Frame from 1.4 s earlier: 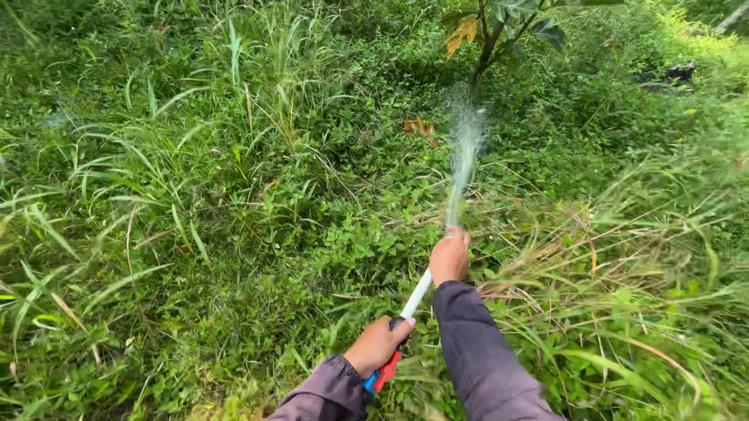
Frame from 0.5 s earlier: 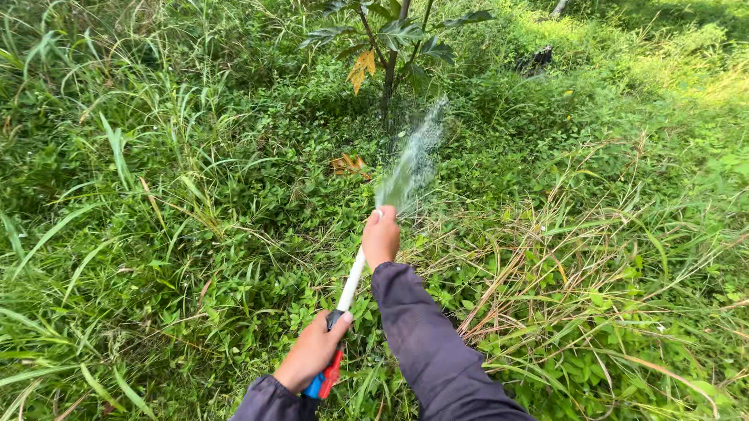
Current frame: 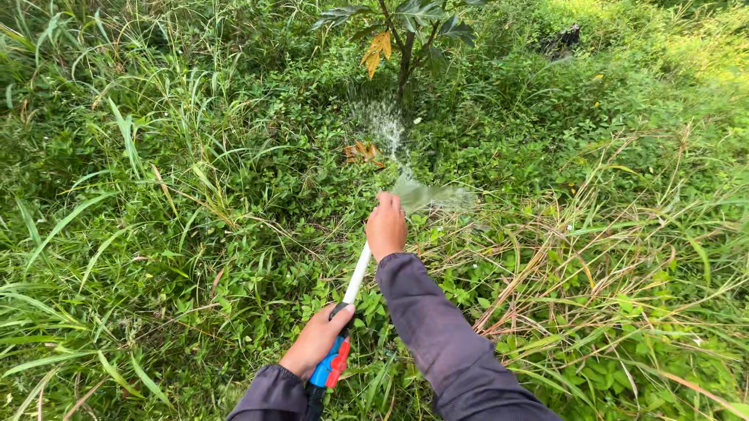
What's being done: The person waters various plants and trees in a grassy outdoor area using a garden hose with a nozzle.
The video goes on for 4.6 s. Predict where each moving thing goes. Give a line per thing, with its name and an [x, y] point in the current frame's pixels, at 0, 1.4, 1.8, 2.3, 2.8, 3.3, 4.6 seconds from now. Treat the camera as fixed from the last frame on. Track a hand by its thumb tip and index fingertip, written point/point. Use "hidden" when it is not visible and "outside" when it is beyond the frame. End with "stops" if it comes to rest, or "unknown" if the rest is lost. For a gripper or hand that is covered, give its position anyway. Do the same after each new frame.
left hand: [350, 310]/[348, 324] [344, 310]/[337, 327] [342, 316]/[336, 334] [339, 308]/[332, 325] [346, 296]/[339, 314] [348, 299]/[342, 312] [347, 303]/[340, 319]
right hand: [376, 209]/[380, 197] [368, 221]/[375, 211] [369, 228]/[374, 219] [365, 212]/[374, 207] [372, 209]/[380, 197] [369, 214]/[379, 191] [375, 214]/[377, 197]

